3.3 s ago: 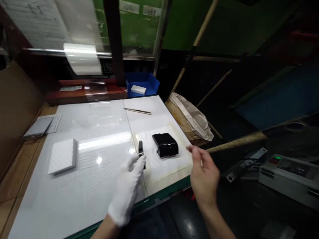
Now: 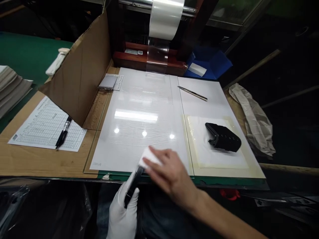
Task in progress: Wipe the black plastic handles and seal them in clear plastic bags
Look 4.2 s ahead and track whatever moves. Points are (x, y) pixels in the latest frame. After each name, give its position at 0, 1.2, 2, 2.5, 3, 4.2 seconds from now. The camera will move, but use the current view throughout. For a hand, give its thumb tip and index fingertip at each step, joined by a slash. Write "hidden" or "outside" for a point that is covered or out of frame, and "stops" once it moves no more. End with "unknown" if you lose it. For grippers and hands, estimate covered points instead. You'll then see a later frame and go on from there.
black plastic handle: (133, 187) (132, 177) (139, 172) (143, 200) (122, 168) (139, 180)
white cleaning sponge: (150, 159) (152, 158) (166, 153) (153, 160) (138, 167) (162, 154)
left hand: (136, 190)/(135, 176) (117, 168)/(131, 158) (130, 168)/(137, 162) (119, 179)/(139, 165) (110, 163)/(131, 160) (141, 180)/(143, 187)
right hand: (146, 179)/(140, 168) (152, 175)/(141, 163) (165, 166)/(160, 151) unknown

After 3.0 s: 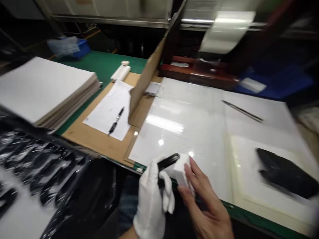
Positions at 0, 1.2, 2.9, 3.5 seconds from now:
black plastic handle: (165, 165) (175, 183) hidden (157, 170)
white cleaning sponge: (183, 170) (193, 165) (166, 167) (151, 105)
left hand: (158, 157)/(171, 161) (178, 184)/(178, 192) unknown
right hand: (192, 184)/(195, 163) (200, 185)/(190, 167) (182, 186)/(172, 168) (188, 147)/(188, 130)

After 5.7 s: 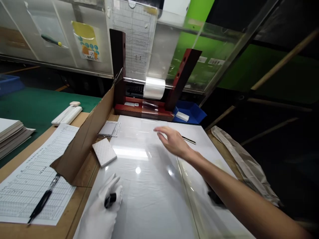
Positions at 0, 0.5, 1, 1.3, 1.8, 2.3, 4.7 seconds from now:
black plastic handle: (110, 199) (113, 207) (116, 216) (126, 229) (151, 172) stops
clear plastic bag tubing on a roll: (150, 109) (151, 107) (150, 125) (158, 149) (160, 161) (156, 138) (151, 138)
right hand: (160, 135)/(154, 132) (142, 117)/(144, 109) (152, 165)/(147, 165) (161, 238)/(150, 231) outside (163, 167)/(161, 154) (115, 192)/(116, 175)

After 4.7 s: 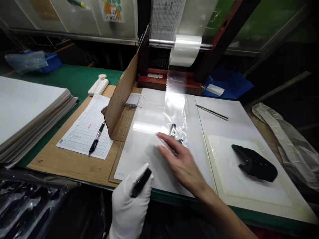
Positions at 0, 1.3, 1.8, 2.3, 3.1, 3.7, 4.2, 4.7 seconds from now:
black plastic handle: (141, 183) (158, 186) (156, 190) (146, 210) (144, 201) (150, 202) (158, 189) (164, 207)
white cleaning sponge: hidden (160, 211) (155, 218) (162, 189) (155, 179) (160, 187) (184, 183) (174, 197)
left hand: (145, 180)/(141, 170) (154, 207)/(150, 194) (153, 210)/(150, 194) (151, 209)/(149, 191) (129, 185)/(145, 178) (139, 182)/(151, 176) (152, 185)/(154, 179) (158, 191)/(153, 177)
right hand: (148, 145)/(146, 134) (168, 209)/(156, 198) (165, 214)/(157, 201) (165, 200)/(158, 188) (158, 198)/(150, 184) (172, 194)/(162, 179) (185, 185)/(180, 167) (191, 204)/(173, 186)

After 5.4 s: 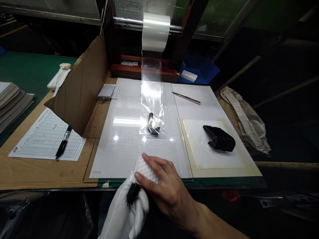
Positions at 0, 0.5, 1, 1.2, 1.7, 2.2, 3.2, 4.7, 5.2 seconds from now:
black plastic handle: (133, 193) (133, 189) (135, 185) (130, 195) hidden hidden (112, 198) hidden (281, 163)
white cleaning sponge: (146, 171) (148, 164) (154, 158) (145, 173) (137, 187) (131, 188) (125, 153) (118, 123) (118, 123)
left hand: (135, 173)/(144, 191) (144, 187)/(142, 179) (143, 186)/(140, 177) (141, 190)/(138, 179) (149, 188)/(146, 182) (139, 184)/(138, 174) (121, 189)/(119, 172) outside outside/(296, 154)
right hand: (153, 176)/(140, 166) (151, 175)/(140, 165) (153, 176)/(142, 164) (152, 180)/(140, 168) (144, 206)/(131, 190) (139, 201)/(126, 190) (115, 168)/(107, 155) unknown

